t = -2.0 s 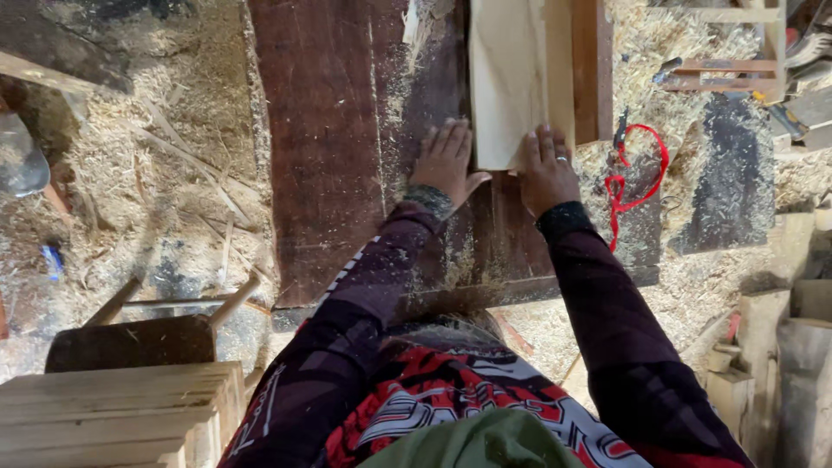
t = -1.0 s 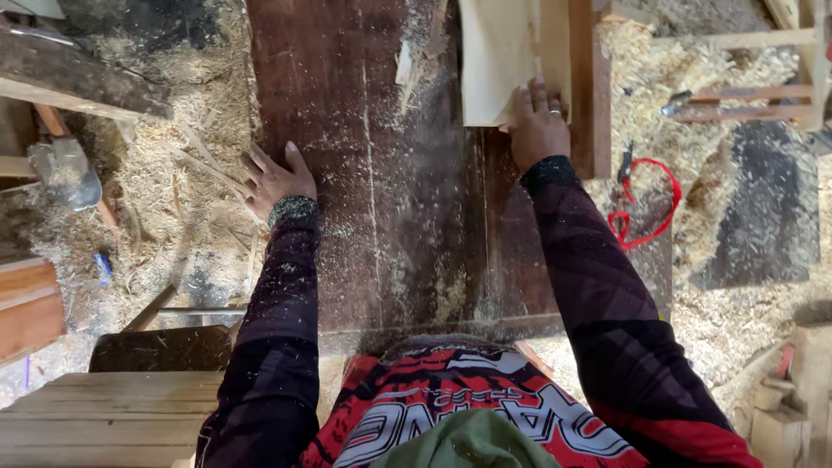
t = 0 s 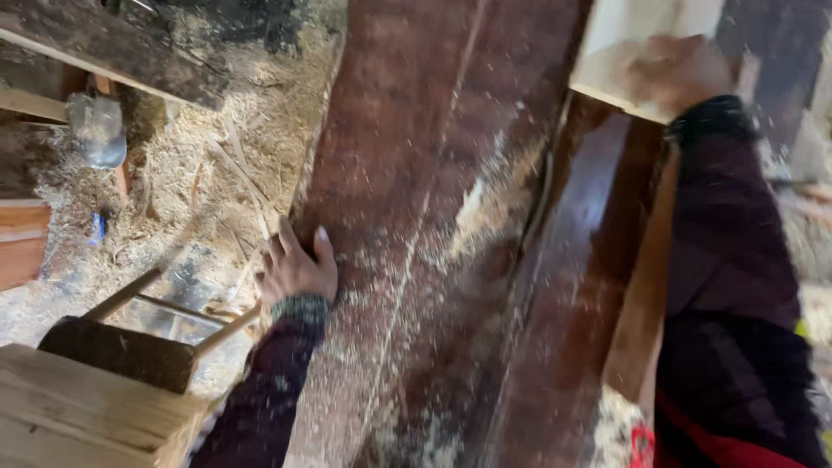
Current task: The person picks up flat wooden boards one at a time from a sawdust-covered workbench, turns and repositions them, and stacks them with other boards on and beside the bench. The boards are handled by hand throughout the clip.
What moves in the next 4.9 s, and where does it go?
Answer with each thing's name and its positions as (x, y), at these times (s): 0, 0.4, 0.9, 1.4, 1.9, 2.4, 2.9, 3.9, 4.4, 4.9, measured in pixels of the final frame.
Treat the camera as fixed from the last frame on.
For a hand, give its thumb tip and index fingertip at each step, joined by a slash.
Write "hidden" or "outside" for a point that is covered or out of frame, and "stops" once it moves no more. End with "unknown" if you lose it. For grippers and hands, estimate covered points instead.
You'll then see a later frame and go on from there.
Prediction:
pale wooden board: (650, 32) outside outside (365, 289) (345, 334) (121, 407) outside outside outside outside
left hand: (320, 229)/(277, 215) (329, 235)/(284, 217) (350, 188)/(313, 175) (310, 349)/(268, 315) (313, 400)/(306, 389) outside outside outside outside outside
right hand: (633, 75)/(666, 47) outside (420, 67)/(454, 18) (373, 376)/(405, 348) (384, 441)/(385, 434) outside/(264, 465) (21, 466)/(60, 455) outside unknown

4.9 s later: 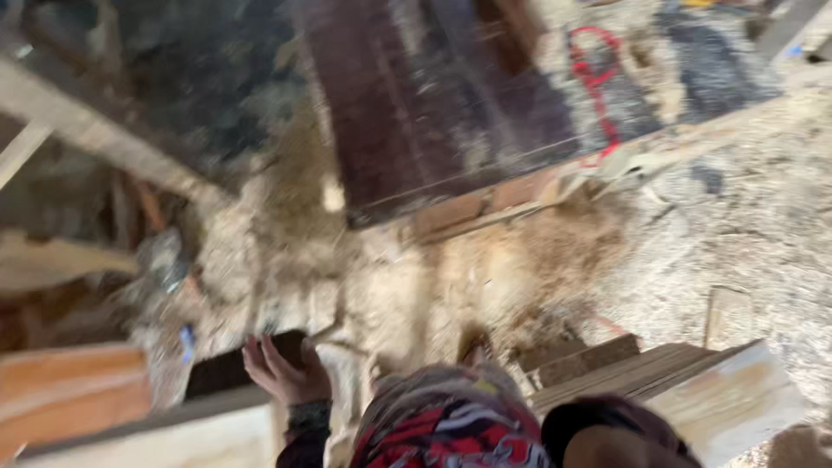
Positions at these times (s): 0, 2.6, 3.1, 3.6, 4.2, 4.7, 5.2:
pale wooden board: (709, 409) hidden hidden (610, 302) (576, 171) (583, 193) (518, 103)
left hand: (308, 340)/(264, 334) (400, 294)/(386, 285) (511, 302)/(503, 286) (558, 339)/(568, 315) (500, 220)/(492, 217) (511, 191)/(485, 190) (501, 154)/(472, 136)

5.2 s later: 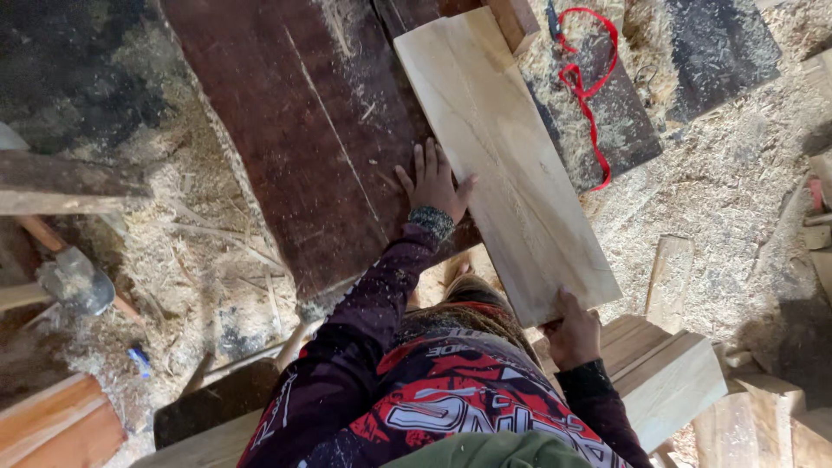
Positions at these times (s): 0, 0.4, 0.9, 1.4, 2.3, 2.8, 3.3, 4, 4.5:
pale wooden board: (504, 166) (494, 145) (479, 122) (473, 102) (454, 50) (446, 37) (444, 34) outside outside
left hand: (474, 177)/(436, 147) (467, 159)/(426, 129) (456, 140)/(416, 111) (459, 146)/(418, 109) (455, 142)/(417, 101) (469, 183)/(433, 143) (444, 148)/(423, 120) (250, 133)/(206, 147) (251, 137)/(213, 146)
right hand: (562, 293)/(552, 295) (531, 304)/(549, 269) (522, 287)/(542, 251) (535, 241)/(516, 262) (503, 194)/(495, 206) (495, 162)/(502, 133) (479, 136)/(470, 102) (424, 34)/outside outside

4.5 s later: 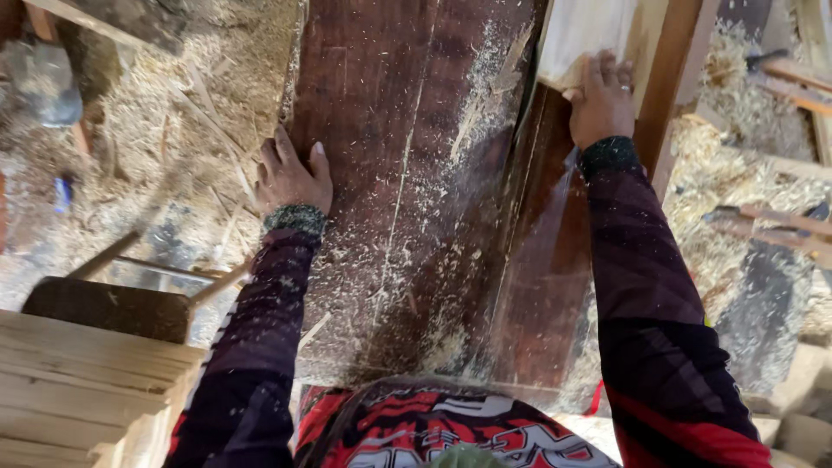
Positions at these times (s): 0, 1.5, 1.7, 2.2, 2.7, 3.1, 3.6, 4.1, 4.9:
pale wooden board: (598, 32) (376, 1) (316, 87) (260, 352) (244, 406) outside outside outside outside
left hand: (317, 147)/(273, 125) (325, 145)/(284, 121) (278, 147)/(279, 135) (327, 362)/(312, 350) (272, 400)/(280, 390) outside outside outside outside
right hand: (574, 89)/(592, 47) outside (333, 115)/(371, 77) (387, 369)/(412, 353) (365, 347)/(396, 343) outside/(141, 458) (15, 457)/(16, 423) (71, 439)/(78, 416) outside

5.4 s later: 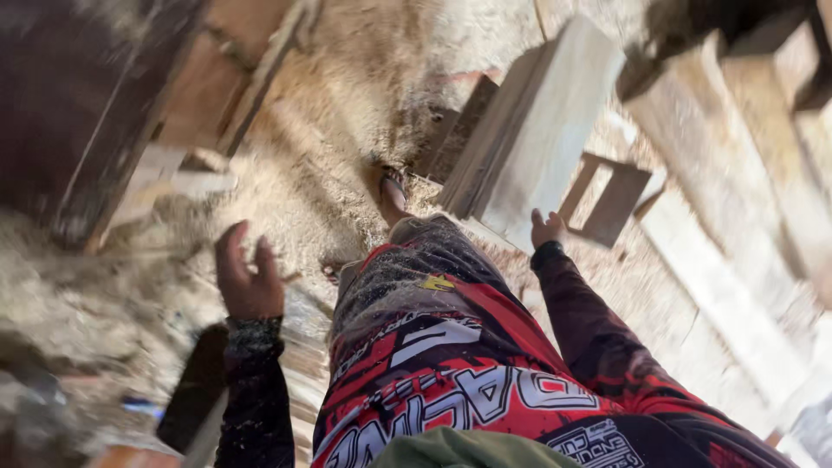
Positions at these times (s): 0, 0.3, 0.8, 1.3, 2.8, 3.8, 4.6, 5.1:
pale wooden board: (553, 130) (550, 152) (539, 156) (543, 156) (479, 95) outside outside outside
left hand: (260, 244)/(248, 229) (403, 175)/(393, 159) (404, 166)/(397, 153) (406, 169)/(403, 156) (353, 118)/(324, 82) outside outside outside
right hand: (528, 200)/(549, 206) (519, 228)/(527, 254) (513, 238)/(510, 249) (520, 235)/(510, 235) (720, 60)/(693, 54) outside outside outside

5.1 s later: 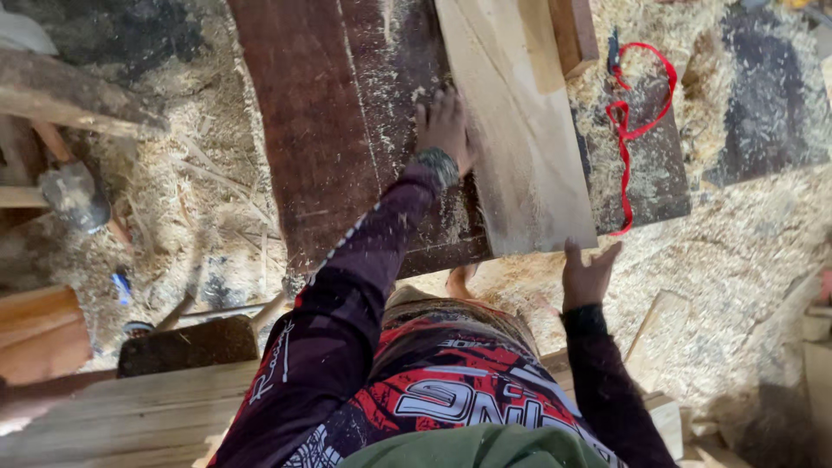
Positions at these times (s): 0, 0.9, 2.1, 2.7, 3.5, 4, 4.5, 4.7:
pale wooden board: (517, 110) (510, 86) (497, 32) outside outside outside outside outside
left hand: (485, 144)/(457, 95) (501, 237)/(474, 179) (461, 121)/(433, 91) (311, 96)/(268, 85) (287, 86)/(236, 83) stops
right hand: (568, 239)/(605, 231) (532, 227)/(535, 199) (517, 129)/(518, 95) (500, 43)/(499, 9) outside outside outside outside

